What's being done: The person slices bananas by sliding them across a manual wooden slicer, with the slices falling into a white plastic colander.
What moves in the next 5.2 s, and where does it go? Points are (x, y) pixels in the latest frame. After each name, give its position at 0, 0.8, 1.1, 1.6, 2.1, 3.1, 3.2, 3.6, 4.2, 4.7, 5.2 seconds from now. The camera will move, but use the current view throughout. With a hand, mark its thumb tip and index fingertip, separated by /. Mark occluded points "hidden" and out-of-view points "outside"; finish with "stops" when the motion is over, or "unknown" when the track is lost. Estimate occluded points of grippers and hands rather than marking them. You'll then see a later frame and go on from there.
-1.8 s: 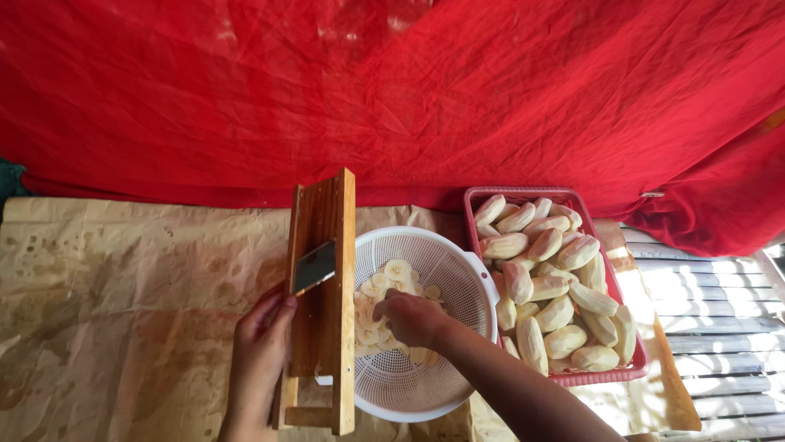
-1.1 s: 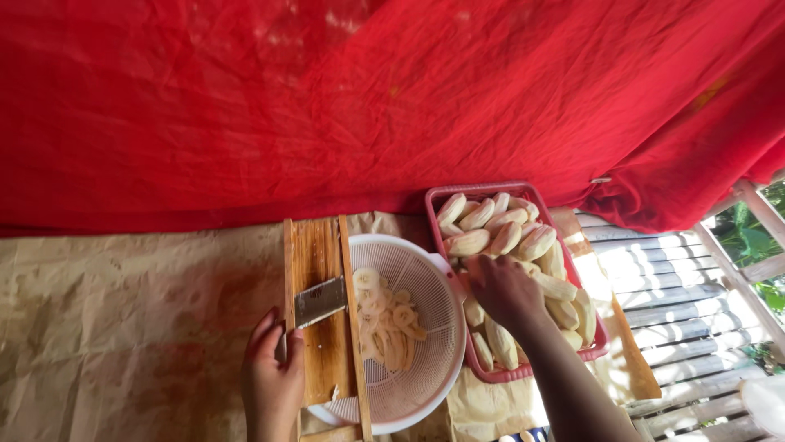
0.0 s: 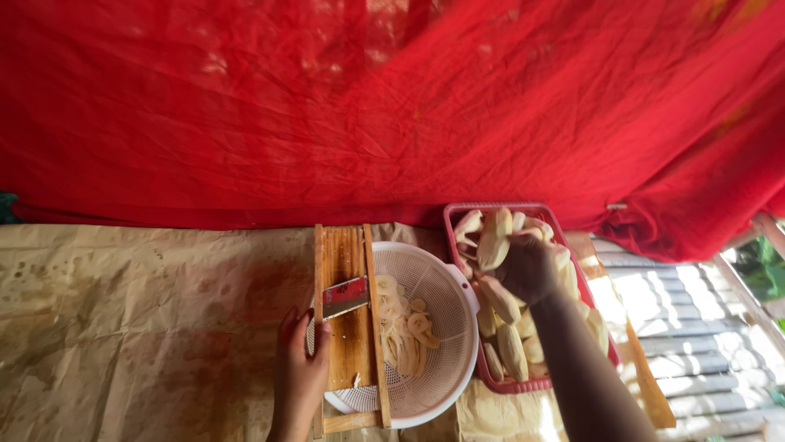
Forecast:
wooden slicer: (350, 325) (349, 314) (353, 316) stops
peeled banana: (494, 239) (331, 309) (352, 329) (358, 342) (357, 337) (347, 285) (359, 336) (347, 256) (351, 281) (344, 255) (339, 249)
left hand: (326, 325)/(310, 312) (335, 344)/(312, 311) (337, 344)/(316, 312) (334, 344)/(317, 314) (331, 341)/(313, 312) stops
right hand: (513, 232)/(484, 217) (325, 327)/(326, 288) (338, 341)/(344, 311) (338, 344)/(357, 314) (340, 344)/(355, 311) (335, 295)/(348, 270) (343, 346)/(357, 318) (334, 267)/(350, 242) (338, 287)/(353, 262) (330, 268)/(345, 243) (325, 259)/(343, 234)

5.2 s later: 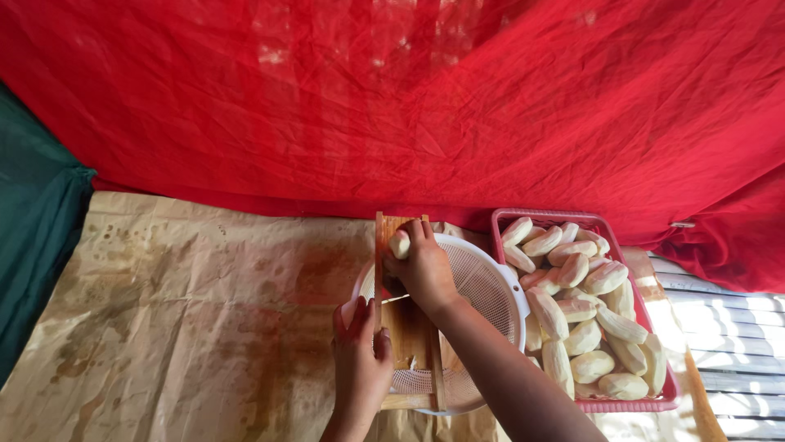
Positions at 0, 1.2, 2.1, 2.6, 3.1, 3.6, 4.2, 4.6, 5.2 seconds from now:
wooden slicer: (407, 309) (406, 307) (410, 306) (409, 307) (390, 303) (368, 284) (332, 300) (360, 306) (392, 305)
peeled banana: (399, 246) (403, 271) (403, 260) (402, 290) (469, 252) (464, 270) (430, 291) (420, 300) (397, 321)
left hand: (381, 331)/(370, 296) (382, 332)/(370, 297) (388, 332)/(376, 298) (384, 337)/(373, 301) (363, 319)/(357, 288) (340, 303)/(329, 277) (304, 325)/(294, 301) (339, 334)/(322, 302) (374, 342)/(357, 313)
right hand: (383, 254)/(403, 232) (389, 282)/(409, 252) (387, 268)/(405, 247) (387, 301)/(405, 277) (465, 234)/(457, 243) (474, 261)/(461, 257) (423, 308)/(429, 300) (439, 280)/(447, 286) (402, 340)/(398, 302)

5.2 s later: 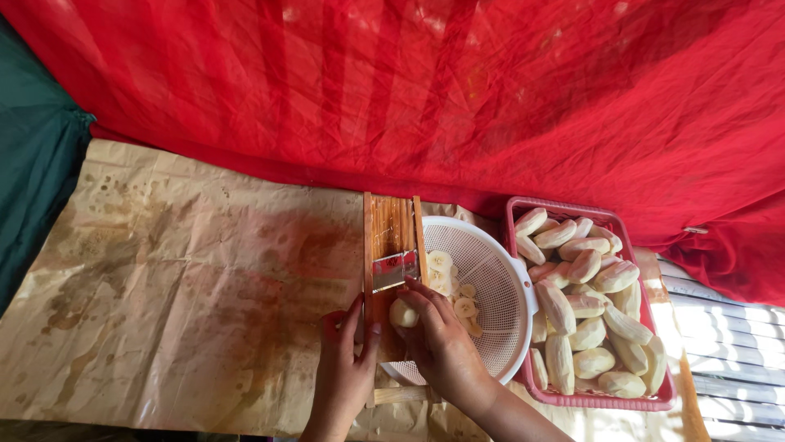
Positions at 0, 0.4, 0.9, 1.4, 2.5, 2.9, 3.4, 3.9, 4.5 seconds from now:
wooden slicer: (396, 293) (394, 296) (400, 294) (400, 295) (396, 297) (397, 298) (399, 297) (374, 297) (372, 302)
peeled banana: (404, 312) (397, 251) (401, 326) (399, 305) (398, 285) (395, 242) (394, 288) (463, 247) (476, 311)
left hand: (376, 330)/(359, 300) (375, 331)/(357, 295) (376, 324)/(363, 292) (375, 320)/(364, 295) (373, 323)/(361, 293) (373, 324)/(363, 295) (374, 328)/(363, 298) (343, 315)/(340, 291) (347, 332)/(337, 303)
right hand: (407, 331)/(406, 292) (403, 269)/(399, 229) (404, 345)/(400, 306) (402, 326)/(397, 287) (402, 302)/(395, 263) (394, 263)/(391, 225) (404, 310)/(393, 270) (462, 260)/(471, 229) (468, 324)/(496, 299)

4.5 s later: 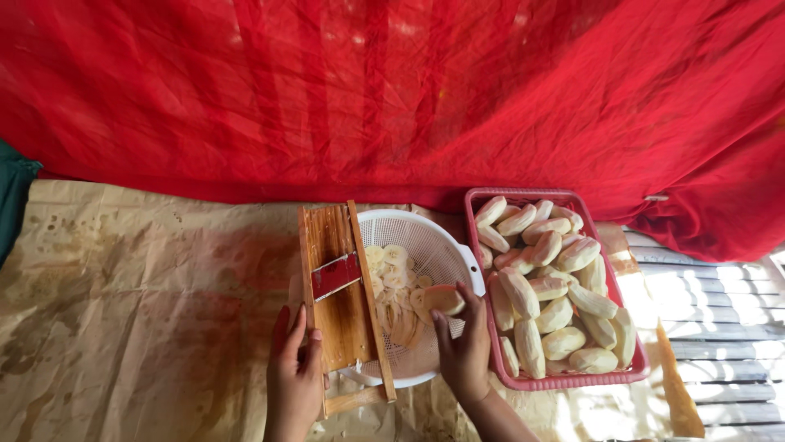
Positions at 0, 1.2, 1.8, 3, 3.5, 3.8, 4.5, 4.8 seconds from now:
wooden slicer: (341, 303) (371, 327) (413, 315) (390, 296) (388, 299) (389, 291) (390, 295) (386, 300)
peeled banana: (442, 301) (407, 313) (422, 313) (382, 273) (382, 247) (380, 315) (382, 254) (384, 315)
white plastic colander: (390, 297) (363, 299) stops
left hand: (315, 335)/(305, 308) (291, 311)/(263, 283) (384, 356)/(371, 314) (366, 314)/(354, 279) (364, 312)/(351, 278) (362, 310)/(353, 277) (362, 318)/(353, 288) (361, 313)/(350, 278)
right hand: (435, 315)/(460, 286) (413, 323)/(424, 304) (433, 328)/(443, 310) (383, 289)/(379, 259) (384, 255)/(379, 230) (387, 337)/(378, 299) (379, 267)/(384, 236) (387, 337)/(386, 301)

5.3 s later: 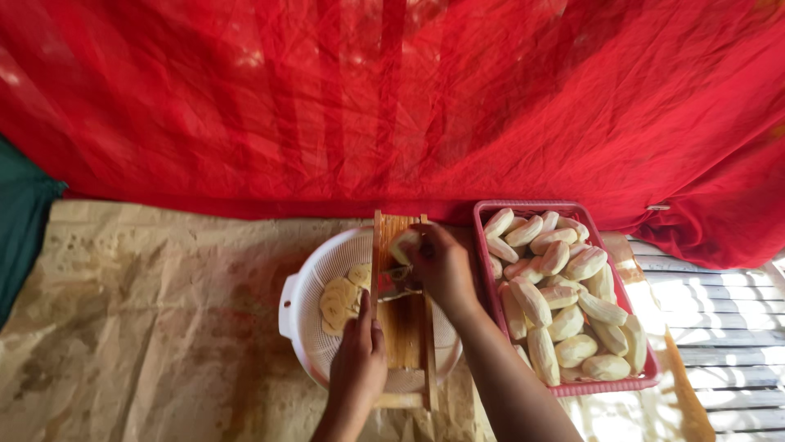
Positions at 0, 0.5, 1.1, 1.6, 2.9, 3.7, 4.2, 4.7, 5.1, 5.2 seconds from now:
peeled banana: (406, 247) (444, 279) (450, 295) (446, 304) (445, 302) (408, 259) (410, 321) (415, 334) (409, 267) (408, 300)
left hand: (378, 324)/(362, 291) (407, 292)/(406, 280) (408, 302)/(407, 287) (343, 288)/(330, 281) (375, 272)/(379, 297) (386, 326)/(377, 297) (389, 322)/(379, 286) stops
right hand: (407, 248)/(414, 226) (449, 280)/(450, 265) (453, 297)/(455, 280) (452, 309)/(456, 288) (448, 308)/(454, 288) (412, 276)/(412, 238) (426, 348)/(413, 297) (423, 355)/(421, 308) (416, 286)/(412, 247) (418, 324)/(414, 283)

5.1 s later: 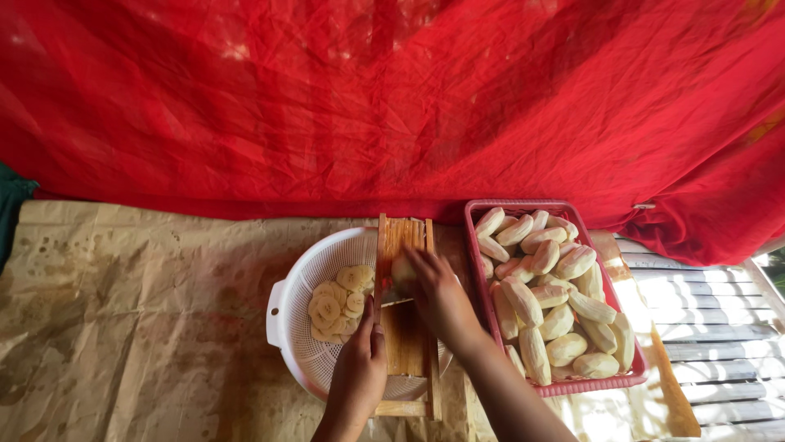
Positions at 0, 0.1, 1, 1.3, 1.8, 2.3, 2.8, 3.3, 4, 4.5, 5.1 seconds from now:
peeled banana: (404, 269) (404, 302) (406, 255) (405, 282) (406, 254) (404, 256) (400, 248) (405, 332) (405, 313) (399, 351) (400, 349)
left hand: (383, 323)/(369, 291) (383, 322)/(371, 289) (379, 338)/(366, 311) (381, 333)/(369, 301) (382, 329)/(368, 298) (380, 328)/(367, 296) (381, 328)/(370, 297) (384, 324)/(371, 291) (380, 332)/(367, 299) (380, 330)/(369, 296) (382, 327)/(371, 291)
right hand: (411, 288)/(408, 248) (413, 327)/(409, 285) (410, 269)/(409, 241) (413, 302)/(409, 267) (408, 265)/(406, 236) (405, 388)/(397, 353) (399, 273)/(385, 245) (412, 353)/(411, 315) (408, 331)/(407, 290) (406, 365)/(397, 322) (405, 362)/(399, 322)

